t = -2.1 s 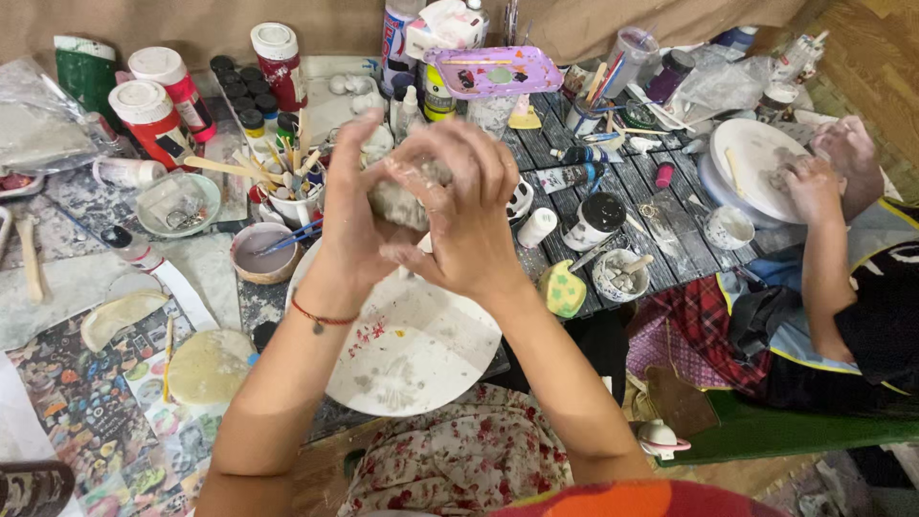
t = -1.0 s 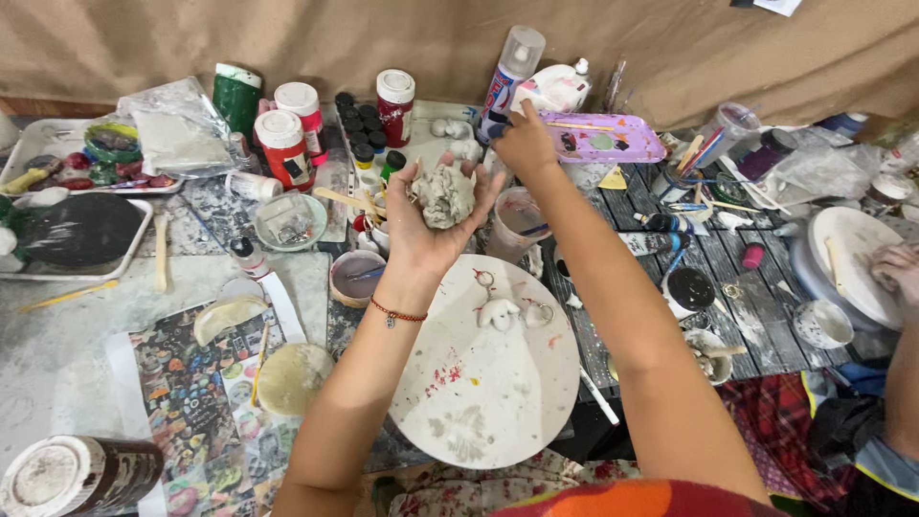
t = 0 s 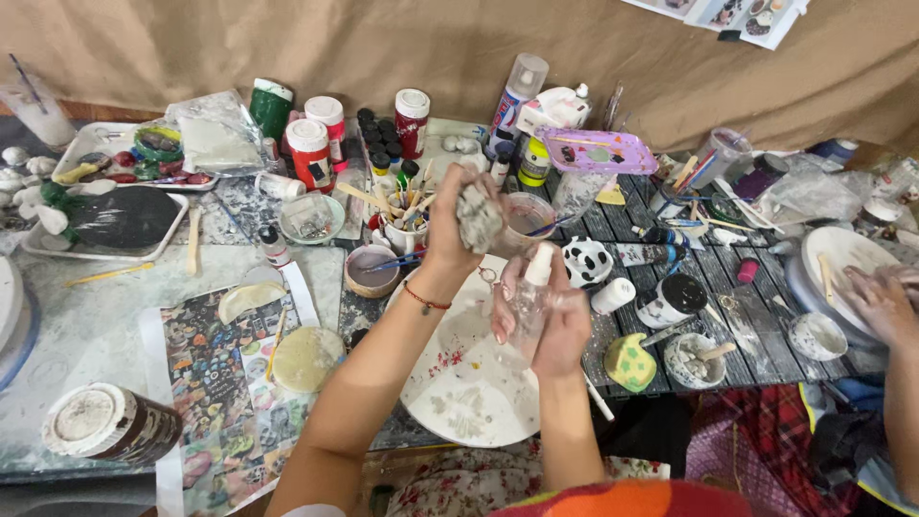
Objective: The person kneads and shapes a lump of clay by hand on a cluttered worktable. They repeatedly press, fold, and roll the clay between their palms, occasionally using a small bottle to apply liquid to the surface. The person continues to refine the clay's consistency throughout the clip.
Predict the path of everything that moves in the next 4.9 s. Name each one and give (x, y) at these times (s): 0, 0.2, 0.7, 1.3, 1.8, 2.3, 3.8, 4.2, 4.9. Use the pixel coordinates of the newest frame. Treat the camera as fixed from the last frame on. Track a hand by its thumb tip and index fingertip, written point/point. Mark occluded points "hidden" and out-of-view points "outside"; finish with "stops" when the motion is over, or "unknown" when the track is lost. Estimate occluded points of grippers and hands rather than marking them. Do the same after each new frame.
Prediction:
gray clay lump: (480, 215) (480, 213) (566, 205) (554, 210) (562, 220) (570, 221) (549, 233) (596, 221) (578, 244)
small clear spray bottle: (530, 299) (531, 315) (577, 343) (596, 355) (599, 365) (610, 369) (602, 374) (622, 371) (622, 357)
left hand: (465, 169)/(478, 191) (446, 170)/(468, 179) (543, 191)/(566, 190) (544, 190)/(552, 183) (552, 198)/(572, 186) (545, 192)/(594, 193) (501, 180)/(527, 152) (572, 200)/(594, 187) (560, 210)/(591, 207)
right hand: (553, 287)/(532, 262) (543, 306)/(547, 260) (613, 337)/(603, 254) (578, 339)/(628, 323) (579, 345)/(634, 340) (594, 341)/(648, 340) (584, 356)/(641, 351) (611, 348)/(658, 343) (600, 338)/(652, 331)

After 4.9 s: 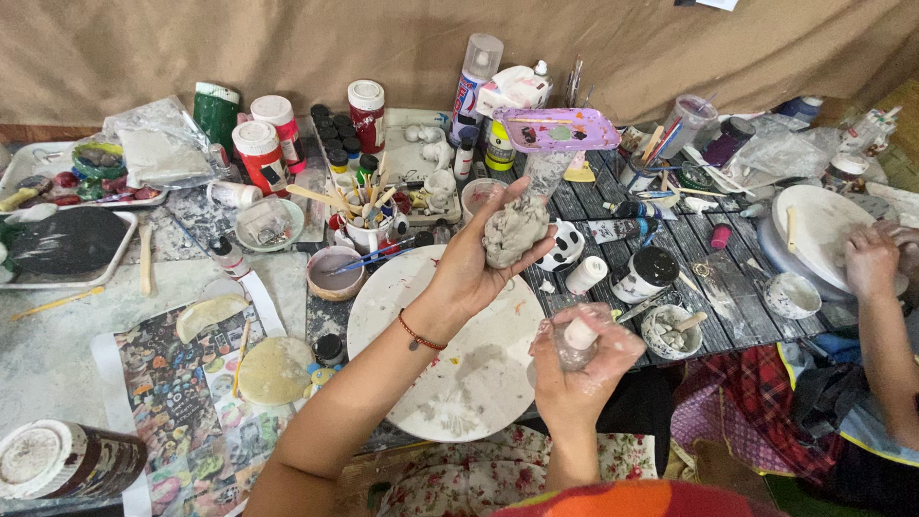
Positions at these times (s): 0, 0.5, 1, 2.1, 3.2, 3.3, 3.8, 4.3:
gray clay lump: (515, 230) (520, 231) (521, 227) (508, 222) (190, 211) (242, 178) (391, 196) (591, 294)
small clear spray bottle: (574, 343) (580, 343) (582, 351) (573, 342) (267, 255) (242, 247) (271, 279) (271, 279)
left hand: (492, 195)/(526, 189) (513, 202)/(548, 211) (502, 194)/(538, 202) (483, 199)/(500, 180) (123, 161)/(175, 166) (190, 136)/(223, 136) (359, 159)/(392, 128) (608, 322)/(576, 265)
right hand: (543, 327)/(592, 316) (550, 327)/(599, 323) (549, 329)/(600, 328) (538, 323)/(582, 322) (189, 269)/(160, 217) (181, 286)/(147, 243) (451, 210)/(430, 187) (612, 296)/(608, 281)

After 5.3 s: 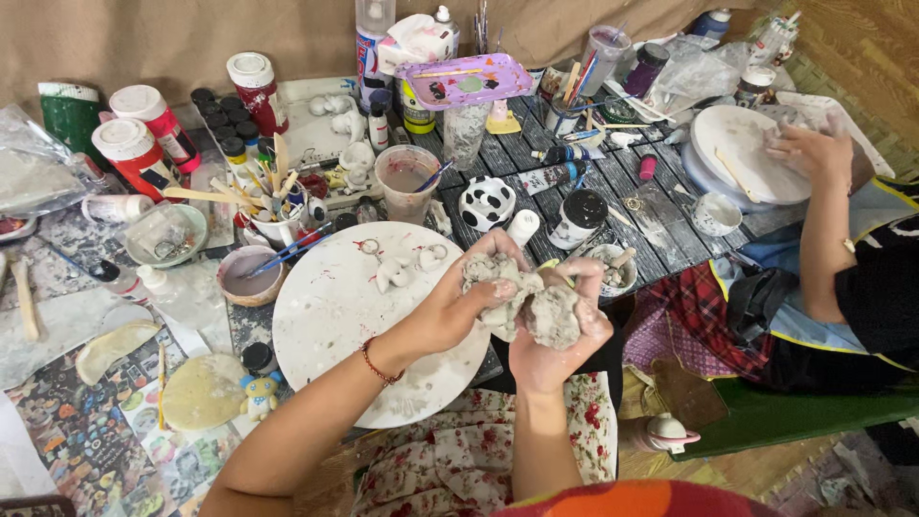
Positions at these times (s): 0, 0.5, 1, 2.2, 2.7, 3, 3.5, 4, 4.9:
gray clay lump: (526, 300) (541, 302) (500, 301) (469, 310) (433, 293) (471, 285) (552, 279) (545, 308) (545, 269)
left hand: (507, 286)/(515, 271) (505, 261)/(525, 276) (479, 259)/(534, 245) (464, 284)/(488, 282) (441, 258)/(442, 264) (441, 263)/(457, 224) (532, 302)/(533, 222) (549, 336)/(513, 242) (526, 283)/(499, 238)
right hand: (594, 302)/(570, 279) (618, 278)/(568, 280) (545, 273)/(561, 243) (502, 361)/(525, 252) (462, 332)/(463, 237) (537, 318)/(494, 248) (652, 283)/(570, 279) (629, 283)/(573, 290) (595, 285)/(556, 251)

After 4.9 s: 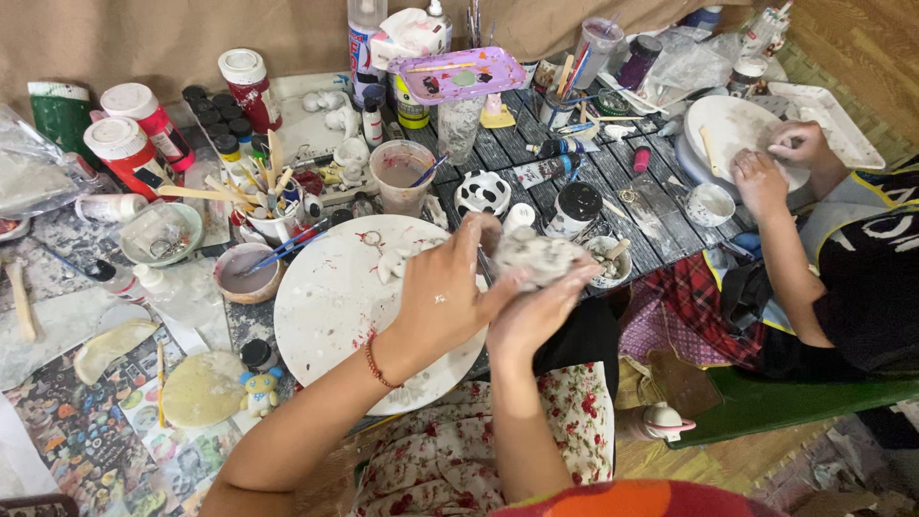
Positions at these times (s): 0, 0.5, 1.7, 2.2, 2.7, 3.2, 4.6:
gray clay lump: (538, 260) (502, 278) (476, 285) (463, 290) (443, 275) (495, 276) (500, 264)
left hand: (520, 274)/(493, 230) (490, 266)/(491, 249) (450, 244)/(484, 239) (449, 232)/(472, 262) (413, 221)/(441, 241) (485, 265)/(492, 238) (511, 282)/(488, 231)
right hand: (588, 275)/(549, 243) (510, 269)/(510, 262) (545, 243)/(517, 199) (570, 300)/(537, 258) (437, 309)/(490, 258) (511, 273)/(517, 261) (534, 264)/(525, 247)

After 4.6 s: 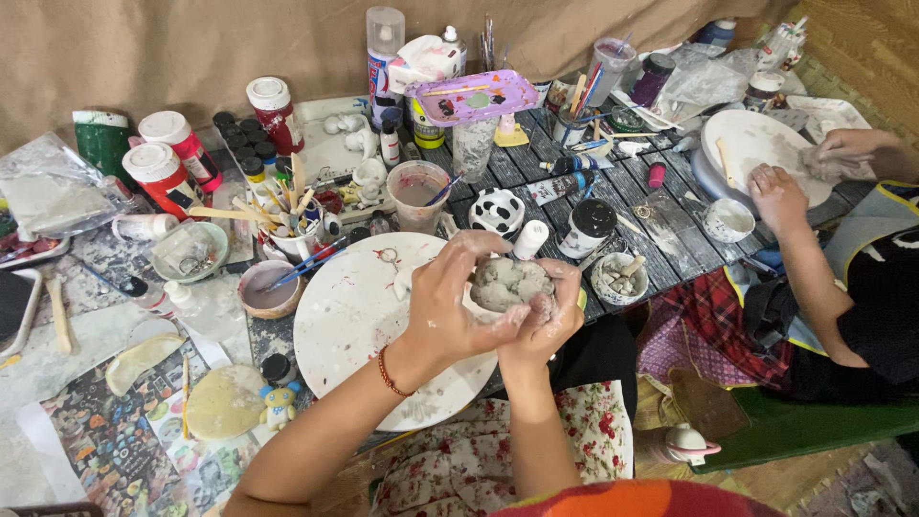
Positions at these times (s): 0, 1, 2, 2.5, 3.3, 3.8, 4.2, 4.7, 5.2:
gray clay lump: (511, 286) (506, 316) (482, 330) (505, 295) (510, 295) (522, 292) (517, 311) (536, 296) (538, 304)
left hand: (522, 304)/(500, 255) (484, 266)/(522, 223) (497, 287)/(498, 314) (494, 314)/(517, 253) (533, 337)/(500, 247) (541, 324)/(520, 266) (528, 332)/(525, 287) (508, 282)/(517, 272) (505, 257)/(532, 267)
right hand: (545, 286)/(537, 268) (571, 279)/(528, 246) (562, 307)/(525, 278) (555, 295)/(529, 244) (745, 288)/(729, 275) (710, 269)/(706, 267) (579, 307)/(562, 309) (614, 278)/(573, 276) (621, 280)/(569, 299)

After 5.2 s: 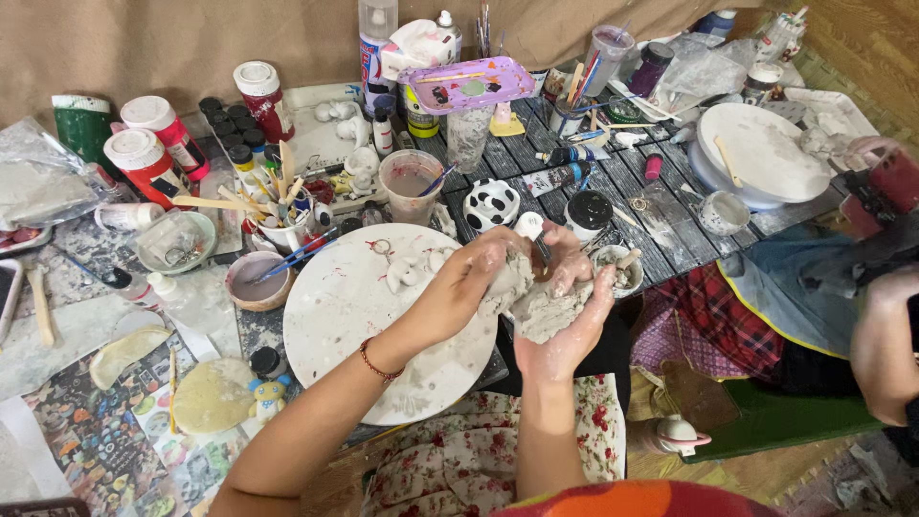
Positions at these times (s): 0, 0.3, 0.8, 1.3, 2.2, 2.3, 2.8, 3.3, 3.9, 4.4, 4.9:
gray clay lump: (531, 299) (524, 303) (527, 306) (509, 323) (452, 252) (451, 266) (423, 255) (443, 273) (453, 279) (465, 291) (437, 282)
left hand: (497, 250)/(525, 260) (496, 260)/(544, 256) (505, 283)/(565, 277) (509, 302)/(533, 307) (397, 204)/(440, 173) (394, 222)/(421, 170) (407, 241)/(417, 229) (416, 216)/(432, 210) (425, 229)/(465, 209) (442, 270)/(505, 262) (427, 237)/(441, 276)
right hand: (618, 273)/(564, 293) (596, 275)/(561, 234) (624, 303)/(634, 225) (576, 325)/(624, 279) (429, 272)/(491, 229) (439, 277)/(498, 237) (427, 254)/(434, 249) (476, 232)/(461, 252) (499, 221)/(472, 235) (579, 218)/(549, 171) (538, 259)/(511, 239)

